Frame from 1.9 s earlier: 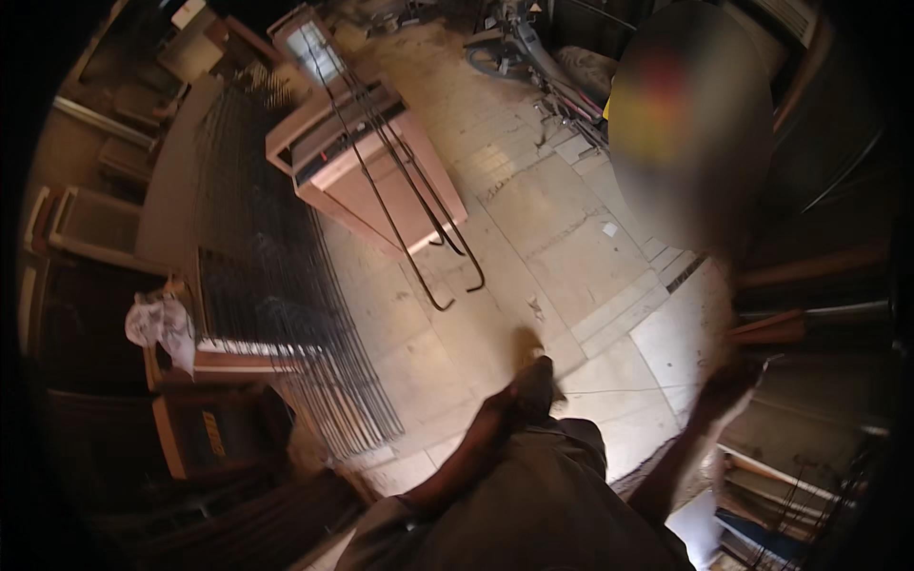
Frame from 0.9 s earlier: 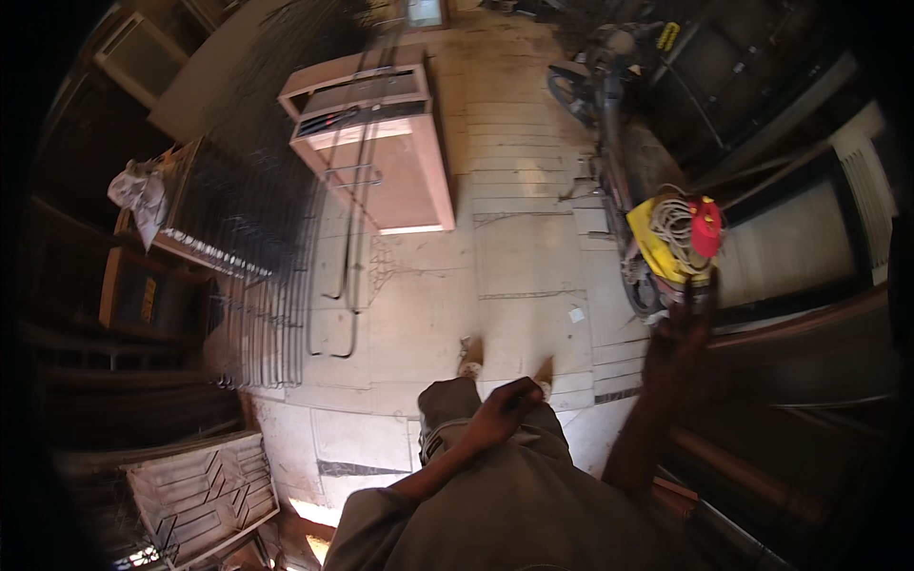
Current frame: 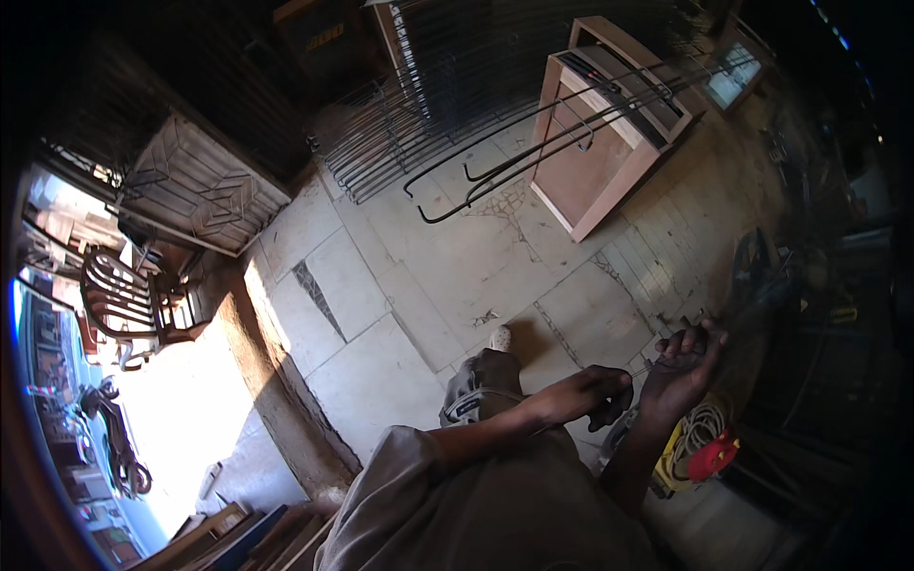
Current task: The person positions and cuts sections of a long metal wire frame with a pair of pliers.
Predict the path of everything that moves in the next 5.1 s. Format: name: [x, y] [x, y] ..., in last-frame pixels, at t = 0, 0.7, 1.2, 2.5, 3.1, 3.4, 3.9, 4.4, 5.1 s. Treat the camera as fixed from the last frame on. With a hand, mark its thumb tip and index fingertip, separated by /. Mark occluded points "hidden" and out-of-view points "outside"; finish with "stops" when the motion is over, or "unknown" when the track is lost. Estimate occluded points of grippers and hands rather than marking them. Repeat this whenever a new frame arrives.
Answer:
long metal rebar frame with hooked ends: [583, 130] [580, 136] [565, 152] [572, 153] [578, 150] [581, 147] [581, 144] [580, 148] [587, 152]
left hand: [629, 375]/[616, 408] [418, 210]/[422, 214] [400, 201]/[402, 204] [403, 196]/[413, 204] [405, 198]/[411, 199] [398, 193]/[415, 197] [412, 218]/[428, 228] stops
right hand: [734, 336]/[708, 324] [750, 171]/[738, 183] [734, 128]/[725, 141] [680, 103]/[684, 127] [681, 113]/[685, 135] [681, 115]/[685, 137] [674, 119]/[677, 139] [672, 123]/[678, 145] [601, 138]/[601, 149]

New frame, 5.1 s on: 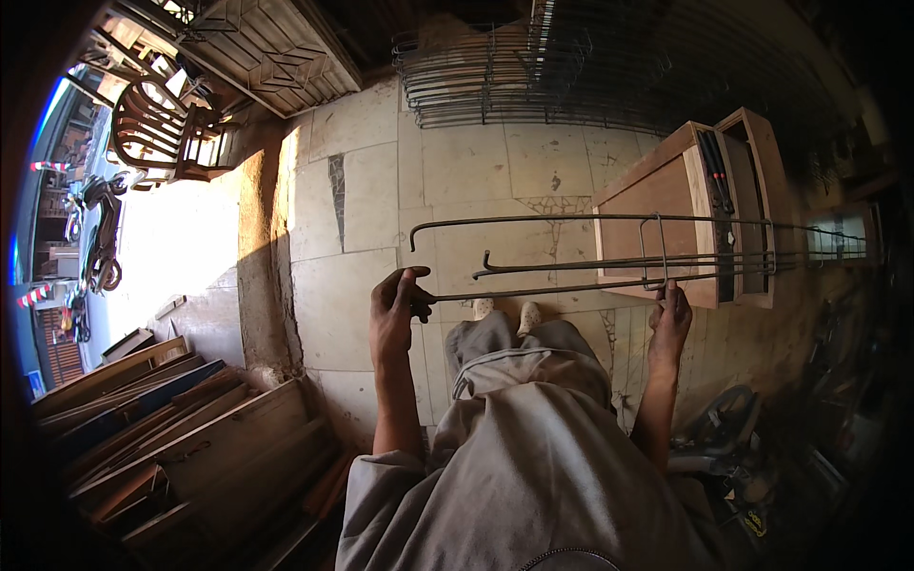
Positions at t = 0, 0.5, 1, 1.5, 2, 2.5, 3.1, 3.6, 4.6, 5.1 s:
left hand: [410, 270]/[427, 274] [406, 270]/[418, 273] [396, 265]/[410, 268] [394, 265]/[407, 271] [397, 271]/[411, 270] [397, 276]/[400, 260] [388, 284]/[392, 263] [387, 286]/[388, 264] [397, 287]/[407, 274] [392, 274]/[407, 265]
right hand: [668, 286]/[660, 294] [673, 285]/[664, 290] [661, 294]/[664, 292] [679, 279]/[659, 278] [674, 280]/[664, 293] [677, 281]/[670, 296] [678, 279]/[672, 297] [674, 280]/[667, 292] [684, 280]/[668, 279] [686, 281]/[670, 280]

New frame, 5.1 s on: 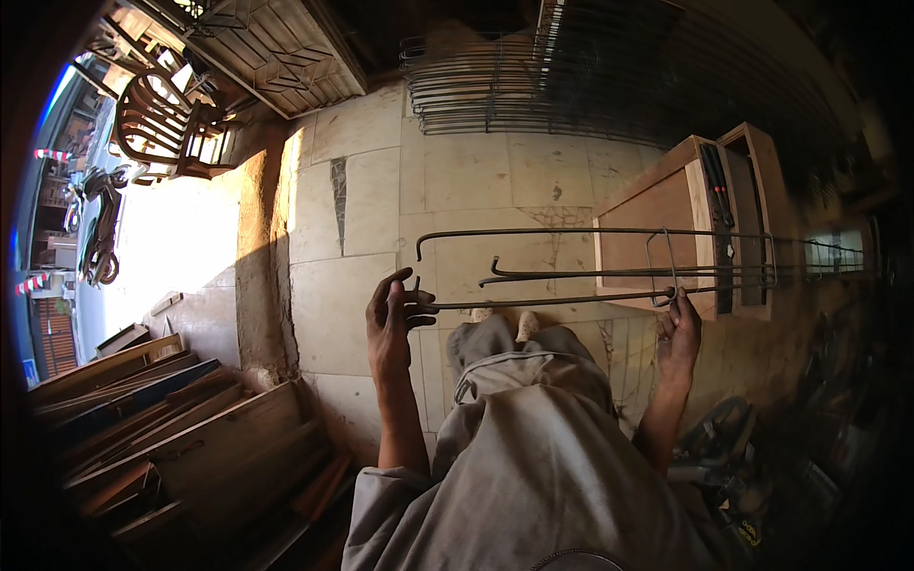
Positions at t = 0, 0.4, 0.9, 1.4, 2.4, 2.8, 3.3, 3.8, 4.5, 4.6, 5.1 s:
left hand: [397, 281]/[411, 272] [401, 244]/[411, 240] [426, 312]/[424, 297] [428, 308]/[385, 273] [666, 231]/[652, 232] [675, 231]/[657, 228] [687, 232]/[671, 226] [679, 235]/[663, 234] [637, 246]/[642, 236] [635, 247]/[638, 238] [635, 241]/[623, 244]
right hand: [686, 292]/[670, 291] [680, 291]/[668, 293] [683, 292]/[670, 293] [677, 293]/[666, 295] [668, 291]/[657, 293] [666, 294]/[650, 296] [670, 293]/[658, 296] [675, 298]/[661, 300] [647, 305]/[639, 308] [644, 306]/[638, 308] [649, 313]/[648, 309]

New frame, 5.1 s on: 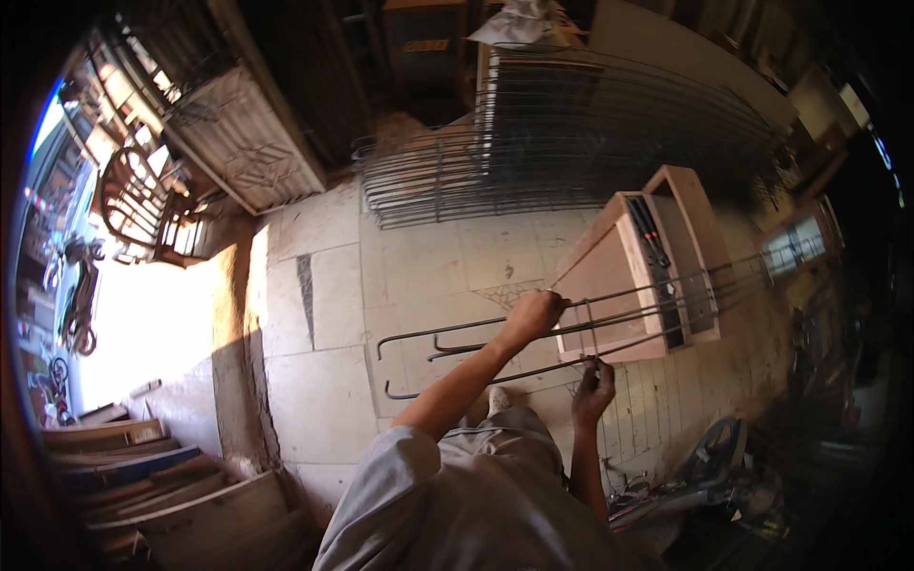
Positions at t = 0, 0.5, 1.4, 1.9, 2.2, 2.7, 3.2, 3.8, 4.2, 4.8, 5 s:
left hand: [565, 303]/[556, 309] [562, 333]/[557, 311] [373, 382]/[380, 379] [375, 380]/[382, 378] [377, 381]/[385, 378] [357, 322]/[376, 351] [413, 312]/[386, 331] [416, 324]/[397, 341] [413, 316]/[393, 333] [399, 307]/[413, 337] [389, 303]/[410, 337]
right hand: [591, 363]/[591, 360] [600, 361]/[599, 352] [596, 361]/[582, 367] [598, 360]/[581, 363] [600, 361]/[582, 362] [592, 359]/[578, 363] [591, 354]/[576, 366] [609, 356]/[588, 371] [607, 356]/[595, 358] [600, 345]/[600, 334] [607, 340]/[608, 331]

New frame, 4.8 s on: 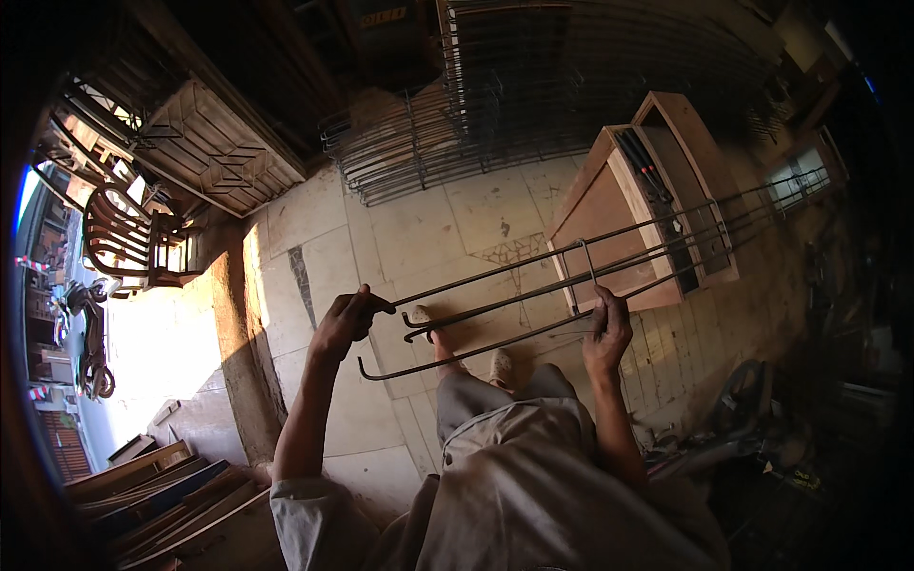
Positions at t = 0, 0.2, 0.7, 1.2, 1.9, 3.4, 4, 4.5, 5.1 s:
left hand: [365, 283]/[389, 314] [355, 281]/[386, 314] [386, 305]/[357, 329] [399, 320]/[367, 336] [393, 311]/[362, 330] [354, 314]/[358, 339] [350, 291]/[344, 327] [360, 296]/[344, 326] [360, 298]/[346, 329]
right hand: [603, 300]/[602, 286] [611, 294]/[611, 283] [599, 274]/[601, 264] [600, 261]/[602, 259] [598, 249]/[599, 247] [601, 285]/[606, 279] [592, 274]/[601, 282] [603, 266]/[613, 278] [599, 282]/[606, 294]

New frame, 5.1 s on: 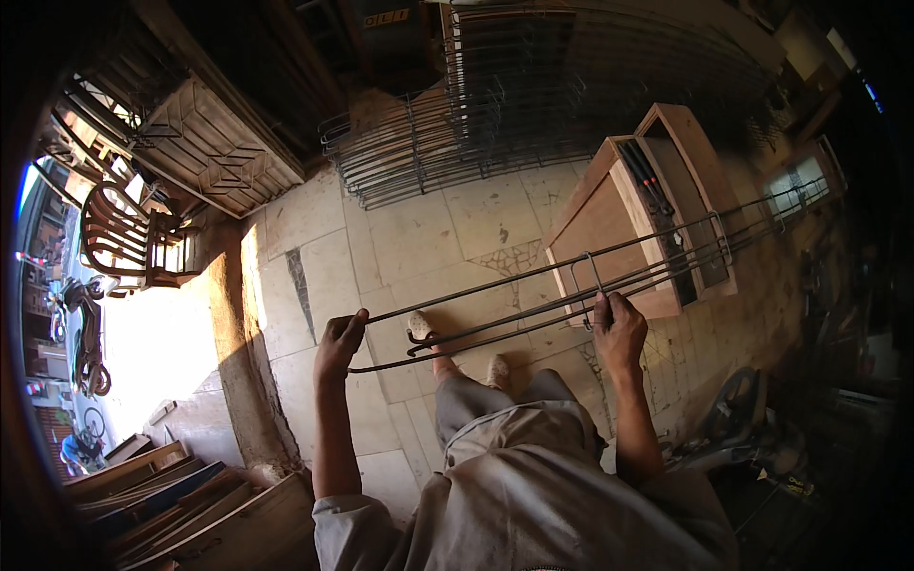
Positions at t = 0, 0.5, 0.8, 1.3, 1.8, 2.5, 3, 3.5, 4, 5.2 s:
long metal rebar frame with hooked ends: [586, 291] [586, 292] [591, 291] [587, 291] [606, 288] [584, 278] [584, 278] [591, 288] stops
left hand: [363, 310]/[348, 340] [352, 306]/[349, 340] [346, 304]/[350, 342] [352, 322]/[347, 342] [354, 331]/[339, 345] [358, 318]/[372, 306] [326, 231]/[340, 262] [400, 134]/[395, 149] [434, 149]/[417, 163] [536, 268]/[514, 287]
right hand: [601, 297]/[608, 309] [601, 289]/[606, 300] [608, 280]/[617, 295] [598, 285]/[608, 295] [598, 333]/[616, 332] [476, 417]/[511, 424] [327, 288]/[348, 286] [364, 333]/[404, 335] [372, 331]/[388, 335] [399, 310]/[386, 319]

